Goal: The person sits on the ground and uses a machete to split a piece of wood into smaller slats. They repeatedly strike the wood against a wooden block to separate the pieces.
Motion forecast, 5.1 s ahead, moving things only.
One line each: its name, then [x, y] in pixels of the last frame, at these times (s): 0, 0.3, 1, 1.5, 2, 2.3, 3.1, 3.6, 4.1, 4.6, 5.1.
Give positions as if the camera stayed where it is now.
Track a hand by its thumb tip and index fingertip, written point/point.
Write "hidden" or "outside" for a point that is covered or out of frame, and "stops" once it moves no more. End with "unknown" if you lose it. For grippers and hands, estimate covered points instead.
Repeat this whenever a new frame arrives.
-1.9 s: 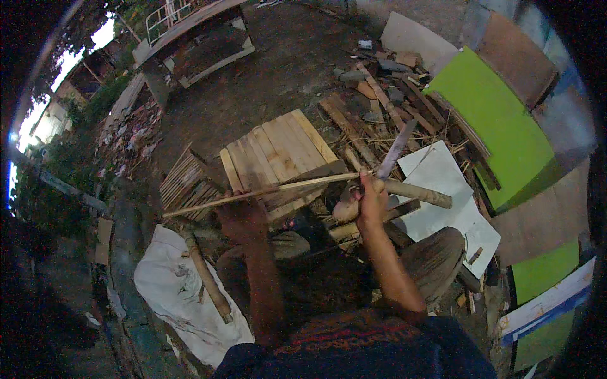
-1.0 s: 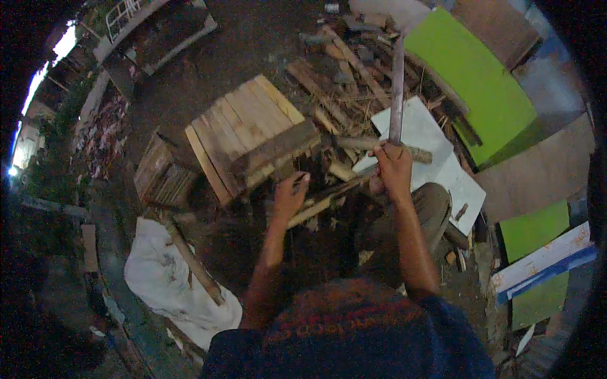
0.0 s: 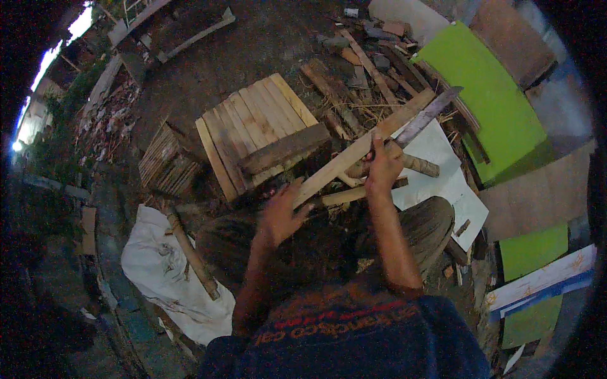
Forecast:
machete: [410, 131] [402, 111] [323, 130] [327, 145] [276, 96] [283, 135] [302, 142] [298, 128] [283, 100] [264, 129] [288, 149]
long bamboo slat: [356, 152] [329, 138] [211, 54] [227, 68] [227, 62] [225, 70] [211, 70] [200, 81] [186, 84] [195, 80] [193, 82]
brown wooden block: [285, 149] [285, 149] [285, 149] [285, 149] [285, 149] [285, 149] [285, 149] [272, 138] [265, 136] [272, 130] [272, 130]
left hand: [307, 206]/[301, 178] [266, 189]/[251, 166] unknown
right hand: [375, 135]/[381, 141] [369, 111]/[375, 114] [310, 152]/[313, 157] [316, 178]/[319, 179] [289, 142]/[287, 145] [291, 156]/[295, 158] [305, 173]/[309, 177] [290, 129]/[301, 129] [283, 112]/[294, 110] [262, 157]/[273, 154] [282, 171]/[292, 169]

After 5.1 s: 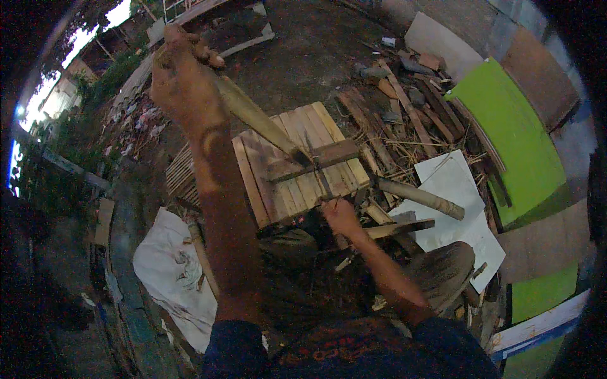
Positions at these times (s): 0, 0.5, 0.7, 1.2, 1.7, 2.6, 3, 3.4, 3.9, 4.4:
machete: [323, 182] [322, 179] [330, 175] [280, 115] [280, 146] [309, 176] [289, 164] [308, 169] [301, 168] [283, 145]
long bamboo slat: [249, 112] [242, 101] [241, 91] [237, 94] [218, 106] [239, 107] [218, 108] [232, 106] [234, 101] [227, 99]
left hand: [172, 24]/[195, 38] [166, 28]/[201, 25] [171, 36]/[197, 25] [209, 27]/[199, 35] [176, 55]/[183, 53] [194, 40]/[196, 42] [172, 56]/[178, 54] [183, 50]/[189, 48] [187, 44]/[191, 42] [184, 43]/[189, 44]
right hand: [316, 204]/[325, 202] [327, 207]/[339, 217] [331, 200]/[340, 209] [295, 159]/[291, 169] [299, 182]/[302, 188] [315, 200]/[320, 205] [298, 196]/[304, 199] [309, 187]/[321, 194] [306, 193]/[314, 204] [294, 179]/[303, 195]

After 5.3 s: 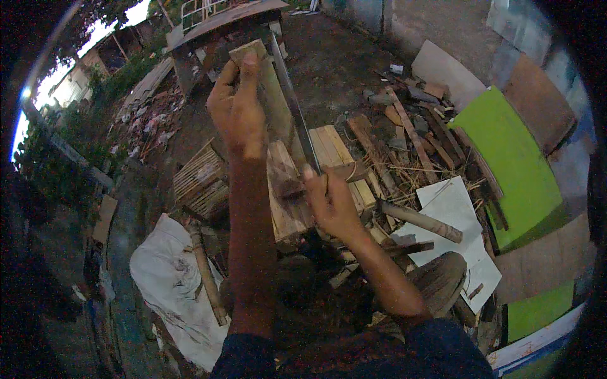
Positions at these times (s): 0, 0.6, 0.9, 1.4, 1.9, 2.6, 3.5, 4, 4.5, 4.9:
machete: [301, 128] [311, 130] [311, 175] [331, 203] [362, 188] [338, 173] [294, 136] [292, 153] [324, 176] [331, 187]
long bamboo slat: [277, 109] [283, 106] [265, 118] [241, 148] [262, 239] [314, 212] [269, 126] [259, 137] [272, 142] [272, 142]
left hand: [250, 56]/[250, 55] [261, 55]/[259, 56] [232, 69]/[231, 65] [207, 126]/[206, 118] [196, 276]/[199, 258] [306, 220]/[305, 215] [260, 120]/[241, 112] [251, 135]/[239, 135] [256, 140]/[248, 139] [257, 141]/[247, 140]
right hand: [309, 180]/[312, 197] [318, 183]/[318, 195] [322, 200]/[321, 210] [327, 219]/[336, 229] [338, 200]/[344, 206] [318, 226]/[326, 217] [303, 194]/[310, 191] [304, 203]/[313, 194] [320, 207]/[330, 203] [329, 215]/[338, 209]

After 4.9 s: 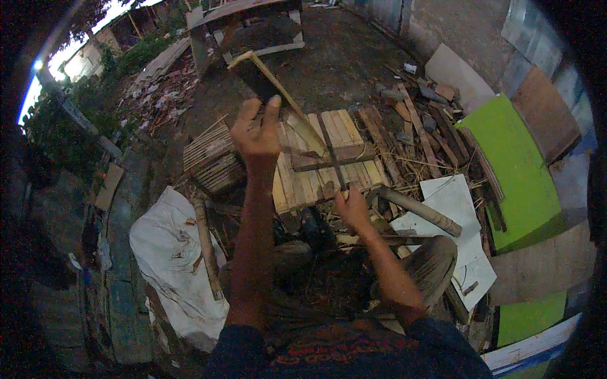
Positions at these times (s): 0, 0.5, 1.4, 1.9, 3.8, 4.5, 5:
machete: [334, 163] [332, 166] [299, 122] [309, 141] [302, 159] [266, 143] [304, 161]
long bamboo slat: [287, 109] [293, 111] [278, 108] [274, 108] [257, 119] [257, 129] [259, 131]
left hand: [274, 106]/[265, 105] [277, 110]/[273, 102] [270, 113]/[267, 111] [265, 115]/[261, 120] [206, 98]/[234, 96] [178, 98]/[207, 93] [180, 105]/[211, 101]
right hand: [331, 189]/[340, 185] [332, 189]/[341, 182] [306, 180]/[317, 169] [314, 191]/[325, 186] [306, 172]/[310, 176] [290, 180]/[294, 180] [306, 177]/[309, 180]

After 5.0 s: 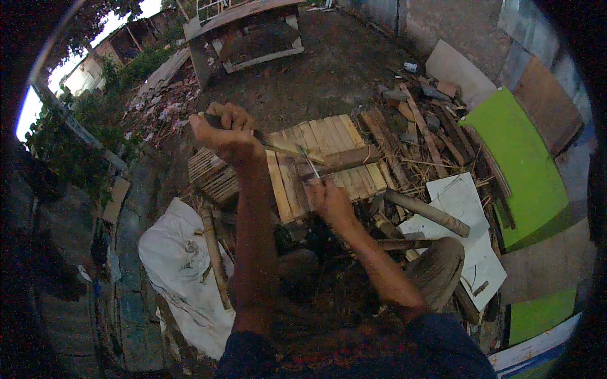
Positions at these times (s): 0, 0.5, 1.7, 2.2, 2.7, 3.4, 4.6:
machete: [312, 169] [320, 173] [318, 173] [396, 221] [387, 209] [373, 202] [362, 214]
long bamboo slat: [264, 141] [263, 139] [263, 141] [276, 198] [311, 261] [319, 256] [306, 264]
slat-topped wooden crate: [323, 167] [323, 167] [323, 167] [323, 167] [323, 167] [324, 170] [303, 189]
left hand: [183, 117]/[214, 113] [195, 106]/[225, 111] [176, 123]/[205, 122] [170, 218]/[191, 218] [242, 240]/[255, 251] [292, 207]/[296, 206] [271, 232]/[282, 230]
right hand: [314, 185]/[317, 187] [323, 183]/[329, 184] [326, 194]/[333, 199] [377, 238]/[380, 247] [370, 222]/[378, 226] [357, 193]/[352, 203] [341, 209]/[340, 214]

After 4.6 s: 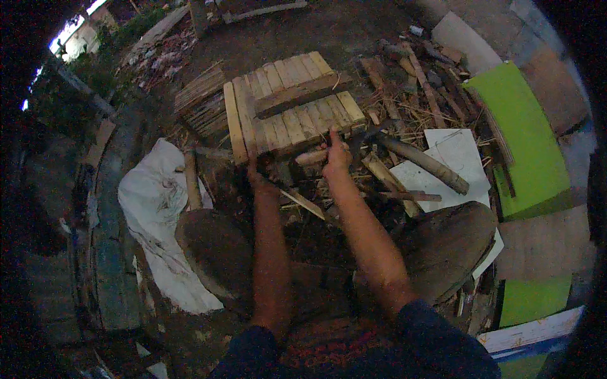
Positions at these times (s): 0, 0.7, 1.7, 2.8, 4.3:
machete: [356, 139] [377, 176] [381, 146] [423, 237] [385, 294]
long bamboo slat: [289, 194] [290, 157] [281, 208] [297, 219] [295, 344]
small three-plank stool: hidden [328, 286] [328, 286] [328, 286] [335, 307]
left hand: [253, 154]/[265, 154] [271, 160]/[282, 160] [258, 169]/[252, 171] [271, 192]/[260, 187] [298, 307]/[293, 298]
right hand: [333, 130]/[331, 138] [366, 171]/[373, 182] [372, 148]/[375, 160] [403, 267]/[402, 273] [372, 312]/[379, 307]

